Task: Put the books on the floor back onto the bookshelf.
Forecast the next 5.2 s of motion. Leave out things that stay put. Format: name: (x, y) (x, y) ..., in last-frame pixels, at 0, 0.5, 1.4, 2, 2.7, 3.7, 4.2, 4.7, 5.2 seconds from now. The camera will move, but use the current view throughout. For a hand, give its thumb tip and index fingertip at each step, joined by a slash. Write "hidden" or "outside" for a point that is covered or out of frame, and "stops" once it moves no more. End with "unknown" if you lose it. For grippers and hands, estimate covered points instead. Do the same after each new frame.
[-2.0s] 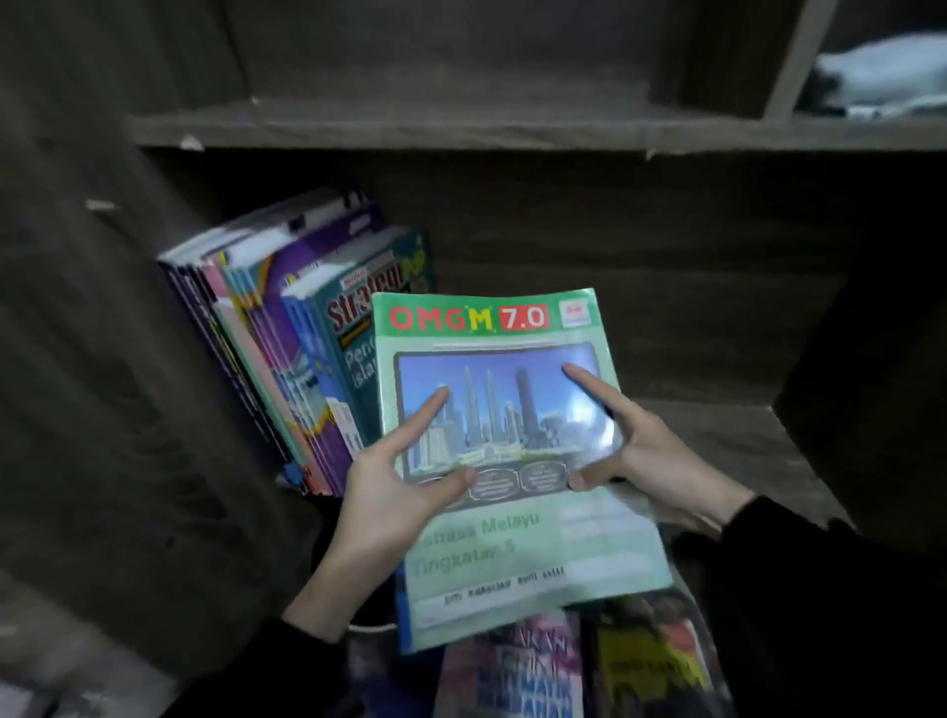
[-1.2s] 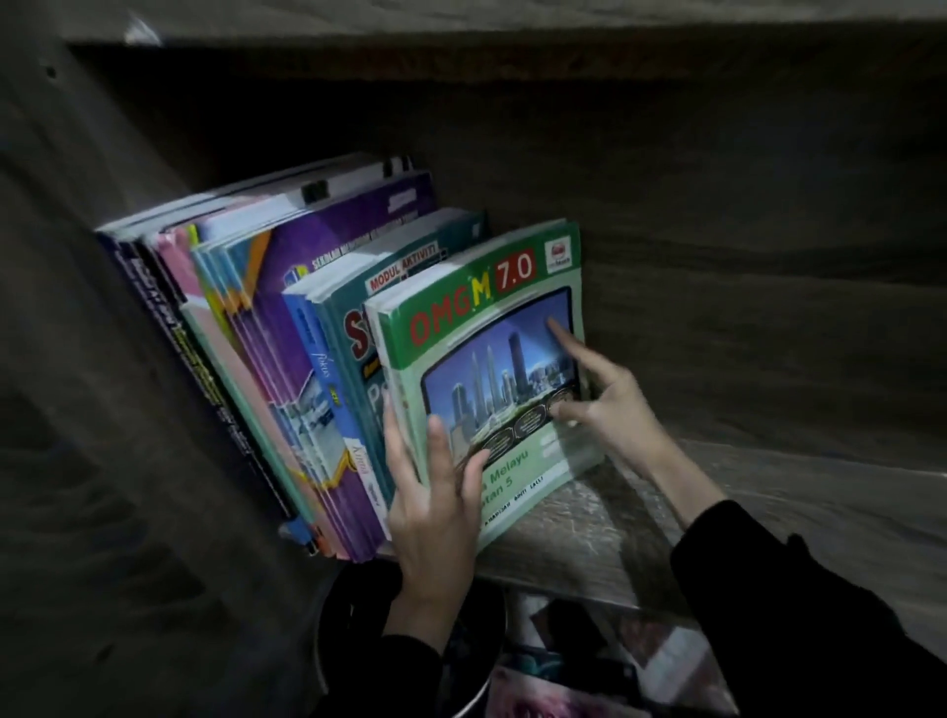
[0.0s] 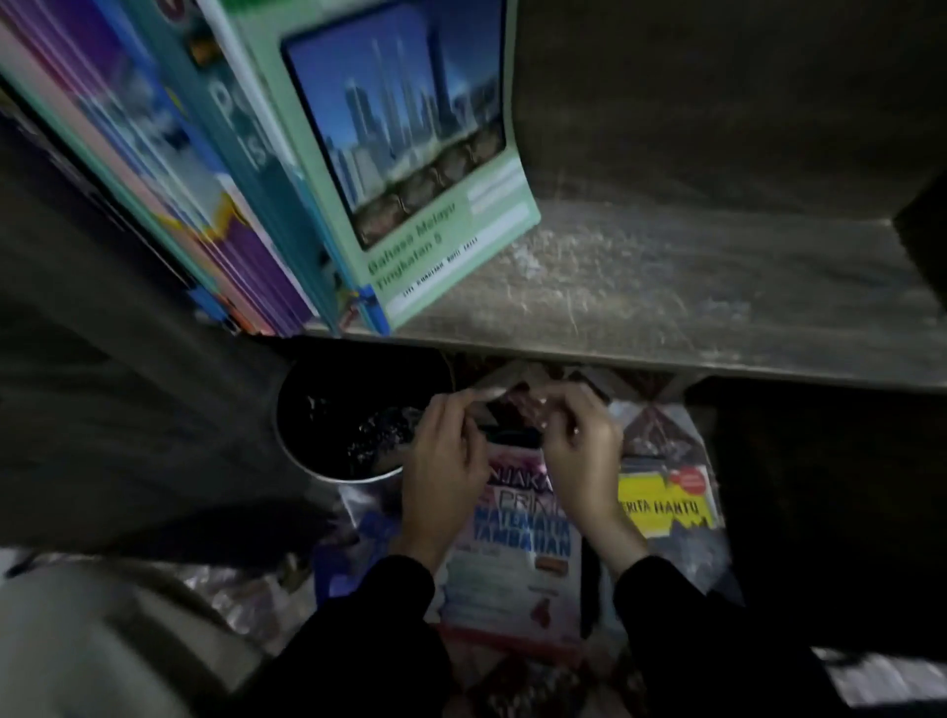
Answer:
book stack with pink Anjakan Prima cover: (515, 548) (514, 535) (515, 533) (519, 542) (551, 536) (813, 594) (548, 3) (471, 72) (468, 107)
left hand: (469, 418)/(481, 396) (497, 540)/(450, 482) (487, 523)/(450, 473) (486, 518)/(448, 459) (554, 496)/(528, 413) (559, 377)/(379, 35) (480, 48)/outside (449, 150)/(288, 29) (458, 332)/(392, 248)
right hand: (559, 409)/(532, 395) (510, 552)/(562, 510) (517, 522)/(576, 485) (525, 524)/(571, 487) (576, 491)/(582, 474) (779, 502)/outside (590, 115)/outside (546, 156)/(557, 26) (527, 236)/(553, 178)

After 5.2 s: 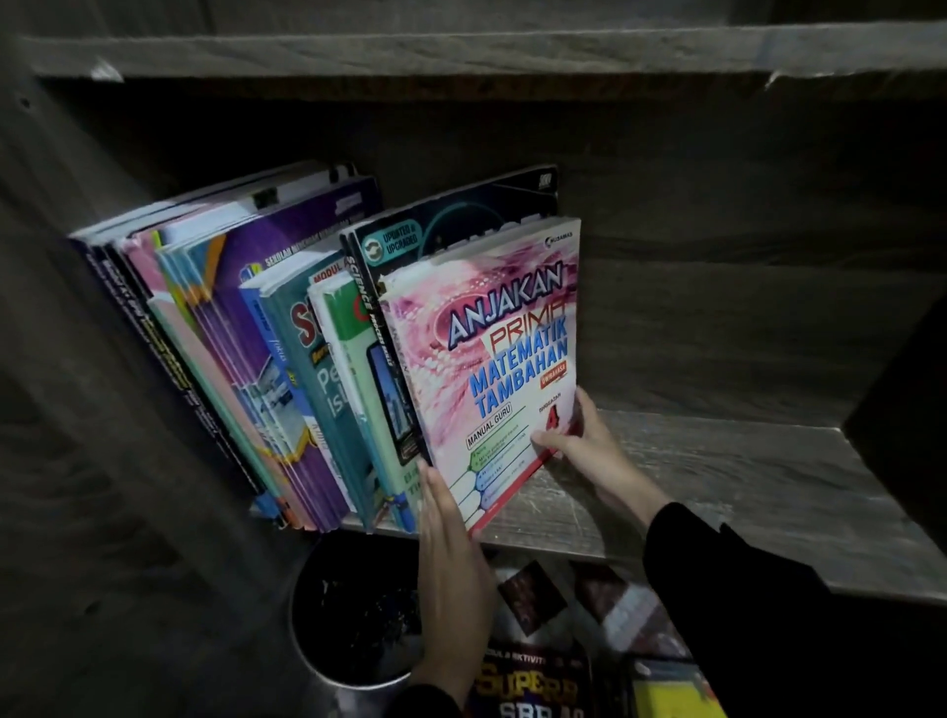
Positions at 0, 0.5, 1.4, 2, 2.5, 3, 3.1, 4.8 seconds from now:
book stack with pink Anjakan Prima cover: (485, 363) (456, 363) stops
book stack with yellow Cerita Hantu cover: (673, 696) (673, 696) outside outside outside (658, 562) (629, 481) (576, 390)
left hand: (474, 528)/(425, 465) (501, 540)/(461, 476) outside/(622, 689) outside/(576, 685) outside/(584, 636) (629, 593)/(564, 483) (605, 510)/(539, 423) (514, 608)/(536, 583)
right hand: (532, 443)/(551, 395) (586, 446)/(596, 398) outside/(759, 709) outside outside (714, 619)/(791, 444) (672, 527)/(762, 367) (657, 572)/(635, 547)

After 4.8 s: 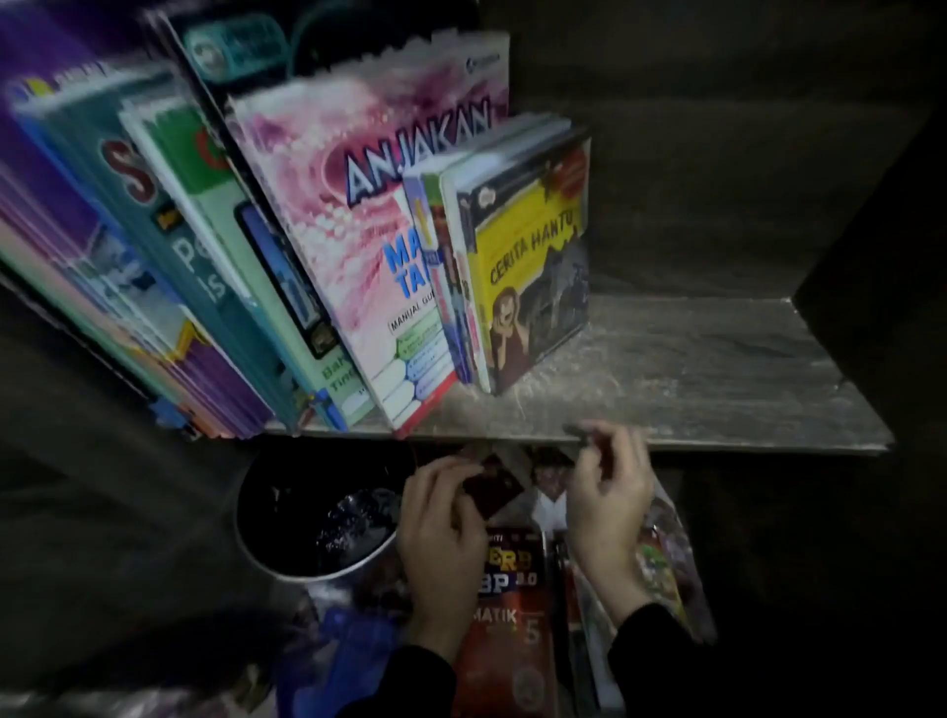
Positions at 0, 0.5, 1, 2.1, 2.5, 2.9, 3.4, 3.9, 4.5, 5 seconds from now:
book stack with orange Superb SBP cover: (511, 622) (496, 626) (486, 630) (573, 676) (707, 509) (618, 214) (572, 237) (553, 248) stops
book stack with Newsflash comic cover: (651, 577) (651, 577) (651, 577) (651, 577) (651, 577) (651, 577) (651, 577) (651, 577) (635, 614) (631, 621)

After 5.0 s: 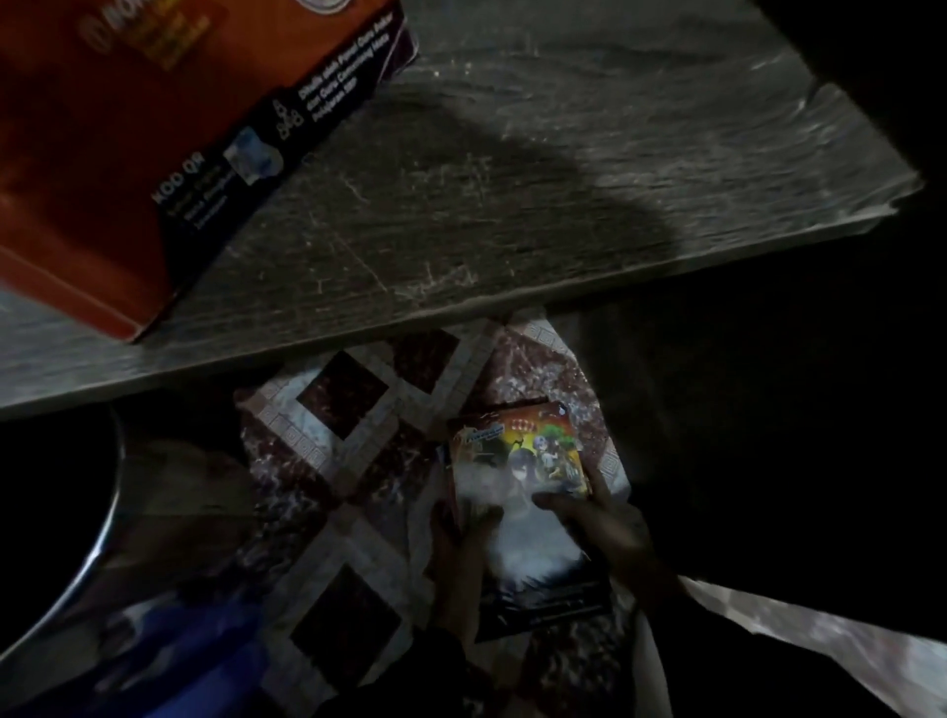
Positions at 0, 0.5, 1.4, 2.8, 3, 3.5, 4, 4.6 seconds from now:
book stack with Newsflash comic cover: (528, 515) (509, 572) hidden hidden hidden hidden hidden hidden
left hand: (511, 503)/(462, 491) (483, 539)/(410, 447) unknown
right hand: (540, 509)/(557, 468) (520, 570)/(527, 551) unknown

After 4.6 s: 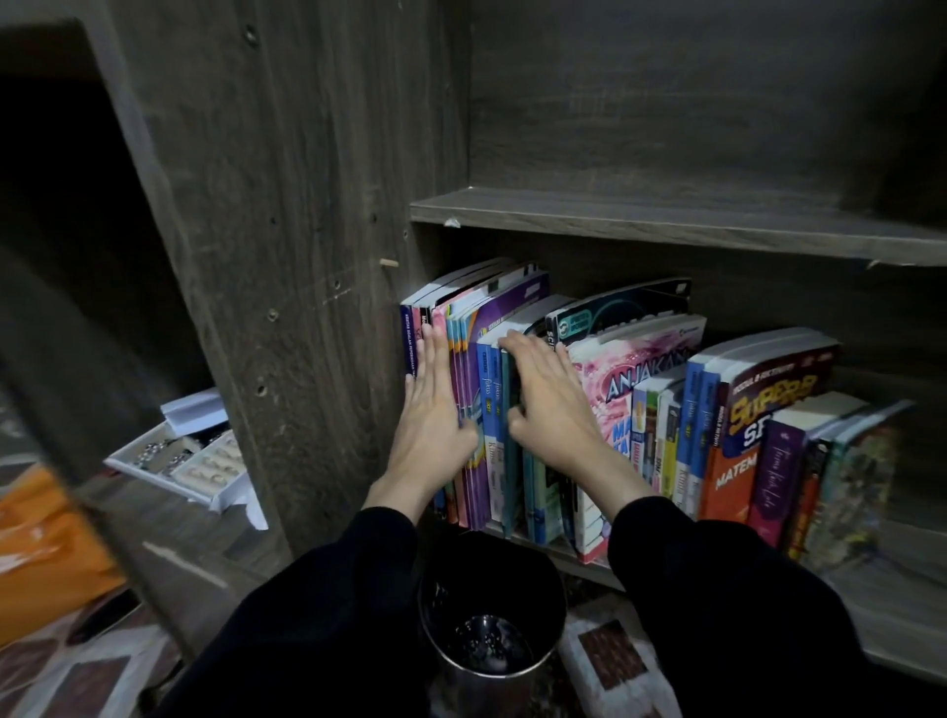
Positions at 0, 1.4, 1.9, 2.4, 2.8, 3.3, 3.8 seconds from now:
teal OMG 6.0 workbook: hidden (435, 407) (437, 454) (441, 565) (617, 572) (618, 476) (624, 398)
left hand: (462, 416)/(430, 319) (448, 417)/(420, 378) (438, 422)/(402, 346) (451, 456)/(471, 365) (591, 484)/(634, 384) (608, 412)/(634, 326) (605, 355)/(622, 268)
right hand: (518, 403)/(501, 325) (490, 375)/(453, 292) (484, 378)/(450, 295) (549, 385)/(521, 335) (624, 421)/(631, 356) (652, 428)/(651, 375) (668, 439)/(661, 376)

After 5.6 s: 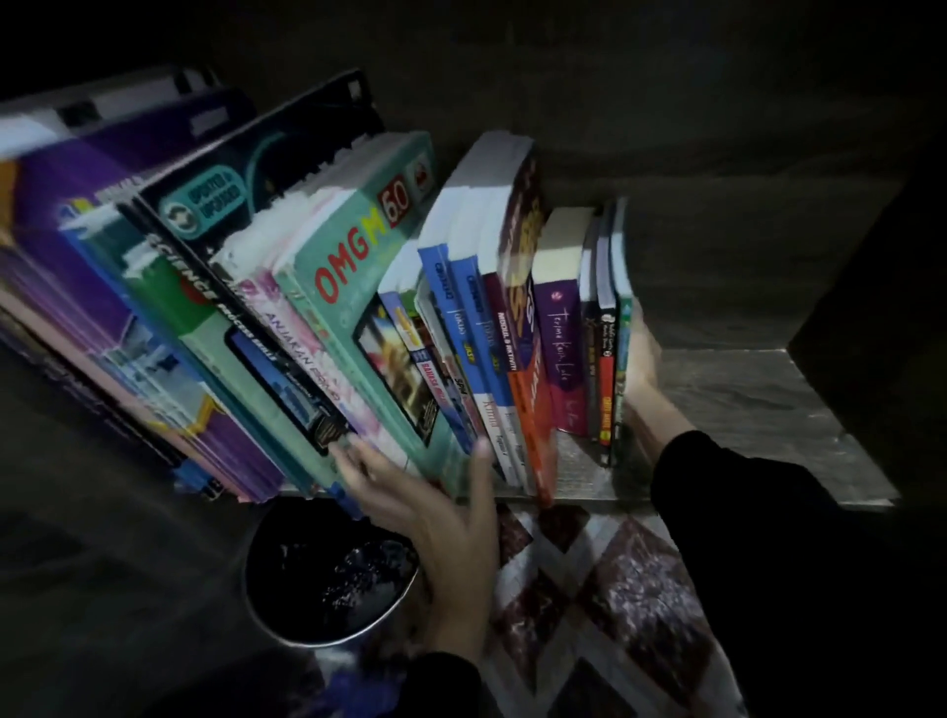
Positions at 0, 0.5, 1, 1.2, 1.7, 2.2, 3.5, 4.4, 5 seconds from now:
green OMG 7.0 workbook bundle: (244, 363) (244, 363) (244, 363) (244, 363) (244, 363) (244, 363) (246, 395) (253, 401) (36, 404)
book stack with pink Anjakan Prima cover: (289, 326) (289, 326) (289, 326) (289, 326) (289, 326) (289, 326) (305, 403) (304, 412) (116, 341)
teal OMG 6.0 workbook: (377, 311) (377, 311) (377, 311) (377, 311) (377, 311) (377, 311) (362, 396) (350, 410) (214, 297)
dark Thailand story book: hidden hidden hidden hidden hidden hidden (236, 350) (206, 411) outside
left hand: (477, 434)/(356, 423) (569, 448)/(478, 396) (347, 460)/(237, 425) (335, 435)/(236, 377) (286, 430)/(204, 360) (217, 435)/(173, 337) (226, 368)/(210, 261) (206, 407)/(161, 335) (191, 641)/(199, 509)
right hand: (625, 290)/(594, 316) (636, 359)/(614, 359) (401, 520)/(445, 437) (388, 476)/(437, 408) (331, 462)/(383, 375) (136, 264)/(49, 120) (210, 306)/(213, 233) (210, 308)/(205, 235) (69, 535)/(199, 375)

